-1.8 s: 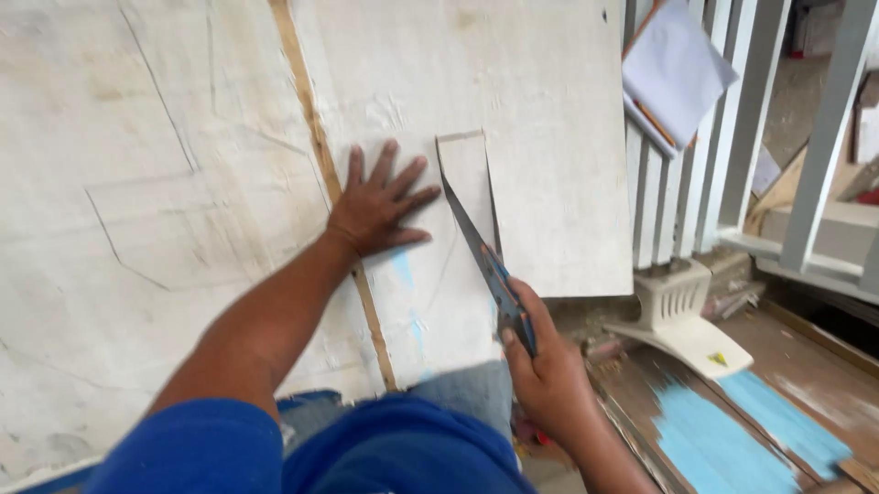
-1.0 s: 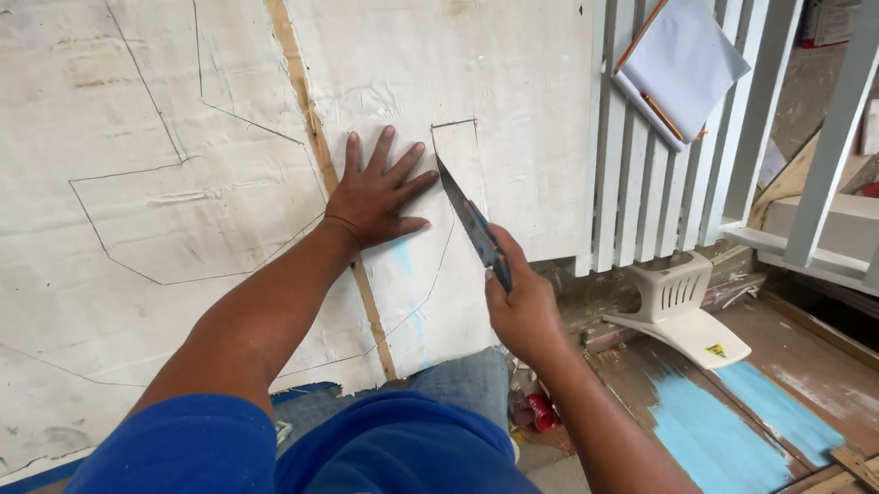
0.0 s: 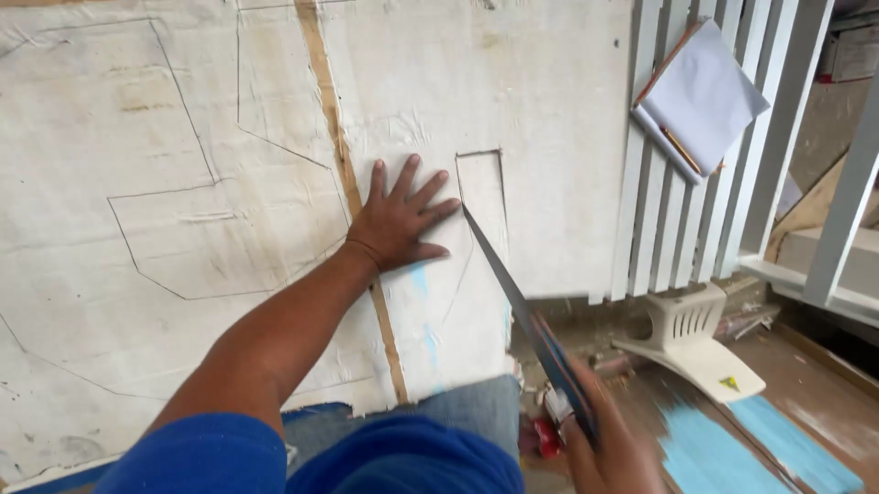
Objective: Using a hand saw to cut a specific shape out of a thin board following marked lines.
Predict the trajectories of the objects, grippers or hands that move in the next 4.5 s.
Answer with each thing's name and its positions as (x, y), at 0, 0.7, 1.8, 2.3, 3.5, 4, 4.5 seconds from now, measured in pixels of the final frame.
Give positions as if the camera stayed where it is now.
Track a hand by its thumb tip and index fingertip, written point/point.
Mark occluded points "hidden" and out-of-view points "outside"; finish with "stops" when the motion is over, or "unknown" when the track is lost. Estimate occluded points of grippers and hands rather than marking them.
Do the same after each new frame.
hand saw with blue handle: (533, 327) (489, 288) (492, 297) (524, 286) (499, 286) (558, 381) (546, 372)
left hand: (444, 252)/(458, 196) (444, 252)/(459, 196) (401, 214)/(357, 174) (451, 214)/(419, 163) (459, 239)/(442, 179) stops
right hand: (557, 406)/(567, 349) (486, 375)/(511, 319) (498, 385)/(506, 311) (548, 348)/(548, 295) (510, 355)/(518, 310) (591, 471)/(585, 411) (576, 474)/(590, 424)

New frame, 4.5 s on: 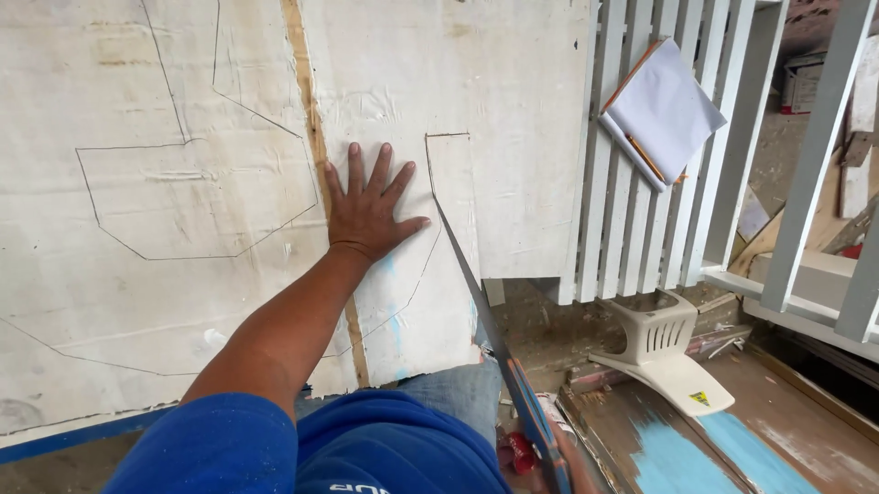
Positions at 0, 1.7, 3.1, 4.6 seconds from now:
hand saw with blue handle: (503, 350) (492, 326) (482, 300) (464, 253)
right hand: (525, 447)/(544, 401) (490, 419)/(474, 375) (499, 380)/(503, 338) (487, 312)/(478, 289)

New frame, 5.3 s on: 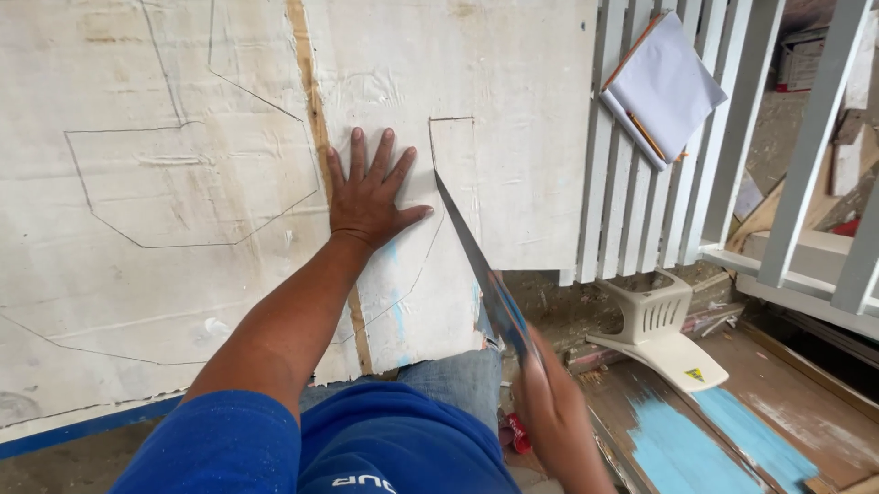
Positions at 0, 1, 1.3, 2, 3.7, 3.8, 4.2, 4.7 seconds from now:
hand saw with blue handle: (489, 284) (475, 265) (508, 328) (502, 316) (512, 349) (496, 306) (500, 324) (488, 297)
thin white board with marked outline: (233, 187) (235, 192) (238, 191) (235, 188) (234, 191) (231, 190) (249, 197) (235, 194)
right hand: (525, 359)/(509, 319) (505, 340)/(493, 304) (549, 407)/(526, 371) (526, 413)/(523, 371) (526, 419)/(522, 406) (516, 404)/(529, 353) (536, 408)/(516, 361) (527, 370)/(504, 333)

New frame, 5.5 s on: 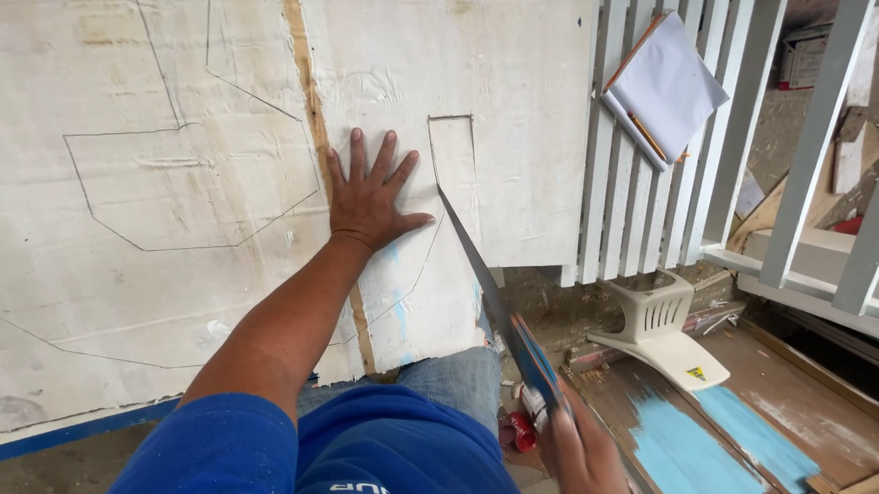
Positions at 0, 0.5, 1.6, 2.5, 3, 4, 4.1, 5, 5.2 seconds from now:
hand saw with blue handle: (504, 316) hidden (485, 265) (469, 227) (470, 227) (486, 267) (471, 236) (483, 286) (499, 318)

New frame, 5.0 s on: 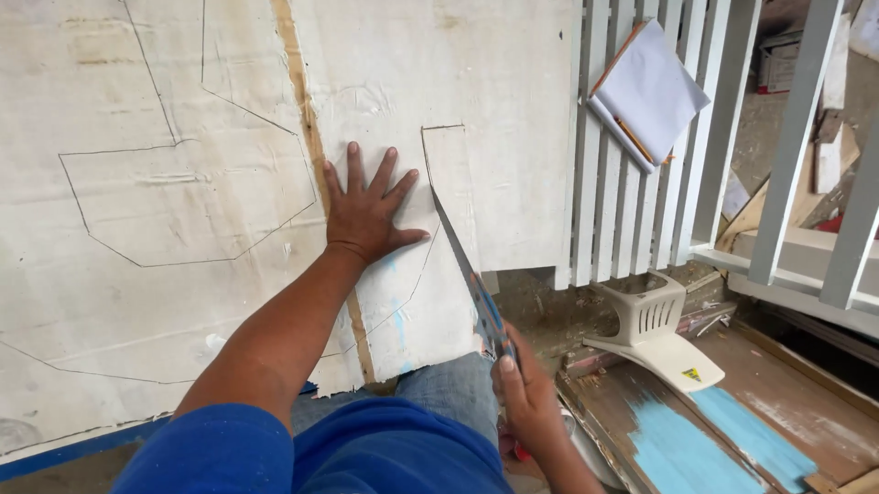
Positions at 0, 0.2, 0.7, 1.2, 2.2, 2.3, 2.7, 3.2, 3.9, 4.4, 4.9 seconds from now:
hand saw with blue handle: (479, 291) (495, 322) (478, 268) (480, 267) (489, 270) (472, 286) (508, 338) (495, 322) (477, 301) (487, 285) (474, 283)
thin white board with marked outline: (231, 202) (237, 200) (229, 197) (227, 189) (245, 177) (226, 203) (234, 192) (237, 192) (237, 216) (237, 196) (231, 193)
right hand: (506, 356)/(497, 319) (534, 405)/(518, 365) (511, 326)/(500, 295) (511, 321)/(490, 306) (512, 334)/(501, 303) (509, 344)/(497, 307) (528, 369)/(503, 339) unknown

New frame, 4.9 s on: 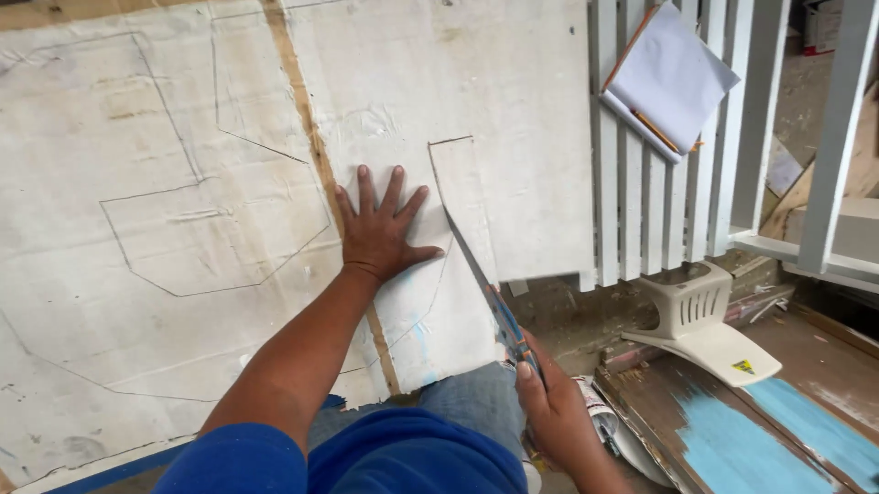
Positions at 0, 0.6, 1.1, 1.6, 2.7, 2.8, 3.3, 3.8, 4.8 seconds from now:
hand saw with blue handle: (494, 299) (506, 307) (531, 359) (528, 352) (492, 299) (481, 300) (486, 288) (486, 280) (486, 291)
thin white board with marked outline: (257, 231) (268, 238) (265, 236) (263, 232) (276, 242) (263, 226) (266, 227) (258, 225) (270, 210)
left hand: (444, 259)/(427, 192) (443, 263)/(429, 194) (447, 260)/(429, 192) (446, 258)/(430, 191) (414, 259)/(405, 204) (384, 263)/(369, 210) (283, 374)/(221, 362) (218, 381)/(198, 417) (197, 384)/(191, 412)
right hand: (530, 376)/(522, 337) (539, 369)/(525, 331) (577, 446)/(568, 406) (580, 442)/(562, 409) (486, 359)/(498, 312) (475, 362)/(493, 310) (493, 337)/(508, 302) (497, 329)/(513, 294) (488, 348)/(504, 302)

